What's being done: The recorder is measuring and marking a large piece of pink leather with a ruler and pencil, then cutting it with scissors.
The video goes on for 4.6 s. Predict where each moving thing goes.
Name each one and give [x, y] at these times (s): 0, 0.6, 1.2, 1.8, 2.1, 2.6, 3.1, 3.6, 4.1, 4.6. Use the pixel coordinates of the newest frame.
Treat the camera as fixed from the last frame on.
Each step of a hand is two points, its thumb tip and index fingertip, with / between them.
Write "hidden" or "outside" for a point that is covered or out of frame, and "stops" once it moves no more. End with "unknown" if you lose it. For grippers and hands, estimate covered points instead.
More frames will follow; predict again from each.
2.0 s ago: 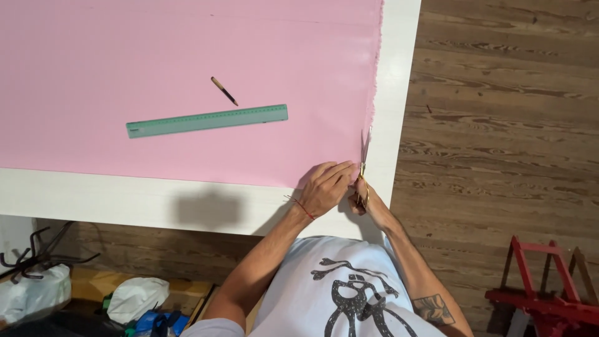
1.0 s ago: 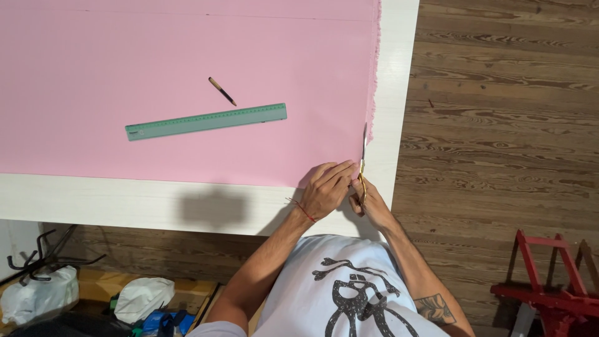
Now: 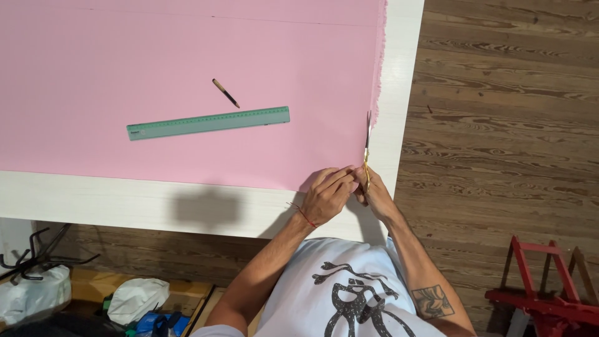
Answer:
gold-handled scissors: [367, 154] [368, 142] [370, 136] [371, 122] [373, 118] [373, 104] [373, 103] [373, 100] [375, 88] [376, 84]
right hand: [361, 168]/[349, 173] [367, 152]/[356, 167] [363, 148]/[349, 150] [367, 133]/[358, 147] [364, 132]/[357, 144] [371, 116]/[359, 128] [369, 115]/[361, 125] [365, 115]/[352, 123] [371, 100]/[365, 106] [369, 95]/[358, 104]

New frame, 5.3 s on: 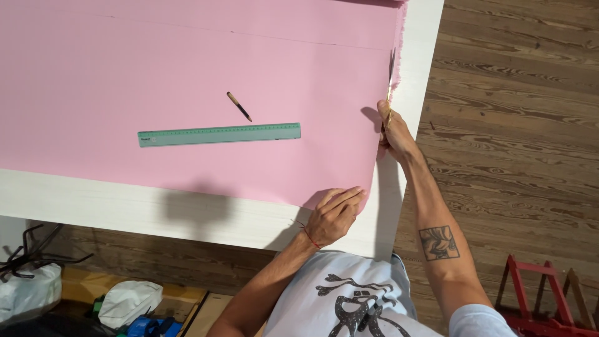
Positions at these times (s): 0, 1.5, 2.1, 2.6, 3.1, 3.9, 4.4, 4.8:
gold-handled scissors: [388, 93] [391, 75] [393, 64] [392, 60] [396, 48] [401, 85] [436, 177] [425, 252]
thin pink leather strip: [396, 82] [396, 82] [396, 82] [396, 82] [396, 82] [387, 106] [384, 183] [409, 252]
left hand: [356, 207]/[360, 200] [355, 207]/[359, 200] [354, 209]/[359, 203] [354, 208]/[357, 205] [352, 208]/[356, 203] [303, 195]/[304, 192] [317, 233]/[319, 219] [362, 275]/[365, 267]
right hand: [385, 101]/[373, 120] [386, 83]/[372, 103] [390, 69]/[375, 99] [390, 64]/[372, 89] [389, 54]/[382, 64] [407, 87]/[413, 88] [421, 167]/[428, 169] [410, 242]/[423, 244]

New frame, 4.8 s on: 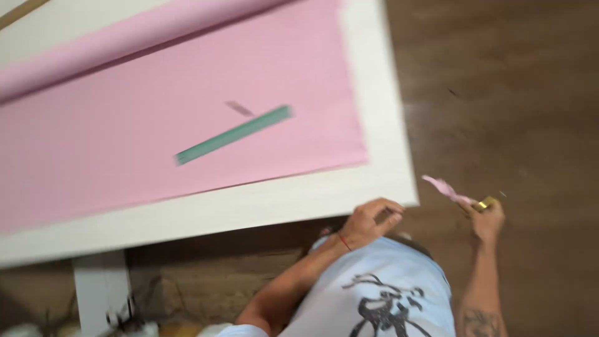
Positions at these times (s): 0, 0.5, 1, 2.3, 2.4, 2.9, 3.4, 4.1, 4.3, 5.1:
gold-handled scissors: [484, 204] [548, 276] outside [382, 189] [365, 170] [290, 47] [231, 15] [234, 9] stops
green plastic ruler: [234, 135] [234, 135] [234, 135] [234, 135] [234, 135] [234, 135] [234, 135] [276, 54] [292, 39] [299, 35]
short black and tan pencil: [240, 109] [240, 109] [240, 109] [240, 109] [240, 109] [240, 109] [240, 109] [316, 41] [336, 33] [347, 35]
thin pink leather strip: [447, 190] [513, 258] outside hidden hidden hidden hidden hidden hidden hidden
left hand: [398, 217]/[400, 210] [437, 277]/[439, 269] [451, 300]/[451, 292] [270, 271]/[272, 266] [272, 258]/[272, 254] [269, 176]/[269, 174] [233, 159]/[225, 147] [268, 101]/[257, 79] [280, 90]/[268, 66] [283, 85]/[267, 64]
right hand: [463, 198]/[478, 197] [506, 267]/[527, 273] outside [376, 198]/[376, 200] [361, 186]/[363, 184] [306, 64]/[309, 53] [247, 23]/[247, 14] [323, 53]/[330, 46] [339, 47]/[345, 44] [345, 45]/[350, 53]

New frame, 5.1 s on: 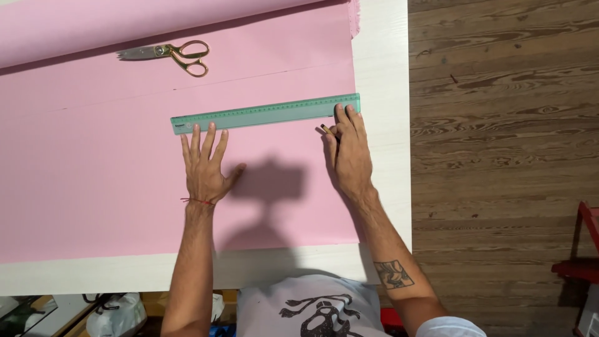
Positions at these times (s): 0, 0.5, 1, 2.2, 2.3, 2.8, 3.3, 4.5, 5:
green plastic ruler: [266, 113] [265, 112] [267, 113] [255, 112] [258, 112] [260, 111] [262, 112] [249, 112] [250, 112]
short black and tan pencil: [329, 132] [330, 131] [333, 117] [185, 89] [183, 101] [186, 108] [189, 108] [182, 79] [184, 81]
left hand: [247, 163]/[225, 131] [245, 162]/[225, 130] [246, 163]/[225, 130] [247, 166]/[233, 133] [248, 166]/[236, 135] [249, 166]/[237, 137] [250, 166]/[238, 138] [249, 165]/[223, 127] [248, 165]/[223, 127]
right hand: [326, 133]/[331, 132] [327, 132]/[331, 131] [328, 112]/[334, 115] [196, 102]/[197, 92] [189, 100]/[194, 96] [191, 118]/[197, 108] [192, 116]/[198, 108] [185, 77]/[197, 78] [187, 80]/[198, 80]

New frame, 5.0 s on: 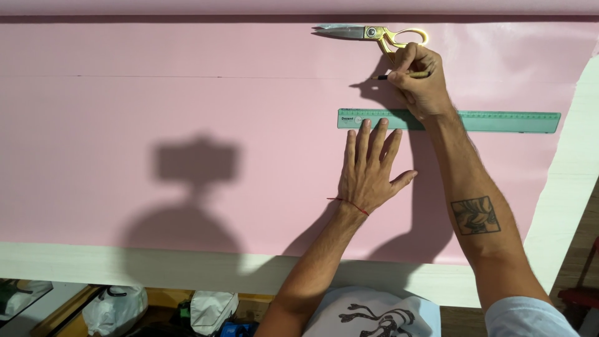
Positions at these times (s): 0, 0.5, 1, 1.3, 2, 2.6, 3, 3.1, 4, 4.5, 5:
green plastic ruler: [449, 121] [450, 121] [450, 122] [448, 120] [448, 120] [447, 121] [440, 167] [438, 186] [431, 237] stops
short black and tan pencil: [404, 76] [405, 76] [372, 103] [367, 106] [371, 105] [369, 105] [460, 161] [471, 176] [508, 272] hidden hidden
left hand: [416, 176]/[398, 130] [416, 175]/[398, 129] [412, 178]/[394, 140] [412, 178]/[394, 139] [412, 177]/[394, 139] [410, 178]/[393, 137] [403, 213]/[389, 172] [400, 228]/[387, 188] [389, 260]/[389, 243] [386, 258]/[383, 240] [386, 258]/[381, 238]
right hand: [389, 73]/[405, 77] [389, 73]/[405, 77] [356, 109]/[369, 103] [353, 113]/[367, 106] [355, 108]/[368, 103] [356, 106]/[368, 102] [475, 141]/[470, 132] [480, 164]/[478, 155] [489, 265]/[516, 250] stops

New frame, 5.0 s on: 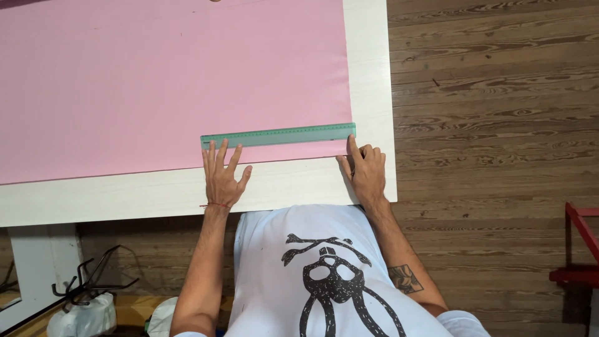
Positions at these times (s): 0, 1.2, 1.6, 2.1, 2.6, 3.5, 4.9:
green plastic ruler: [278, 136] [277, 139] [275, 139] [271, 138] [268, 139] [263, 139] [267, 137]
short black and tan pencil: hidden [236, 122] [218, 129] [219, 128] [221, 117] [231, 98] [215, 130]
left hand: [252, 167]/[241, 147] [250, 180]/[235, 149] [249, 185]/[237, 154] [245, 184]/[235, 154] [241, 184]/[232, 150] [238, 179]/[224, 150] [241, 178]/[230, 155]
right hand: [338, 159]/[351, 138] [232, 124]/[234, 118] [211, 135]/[218, 131] [211, 133]/[218, 128] [214, 122]/[219, 120] [227, 93]/[236, 98] [208, 133]/[215, 129]

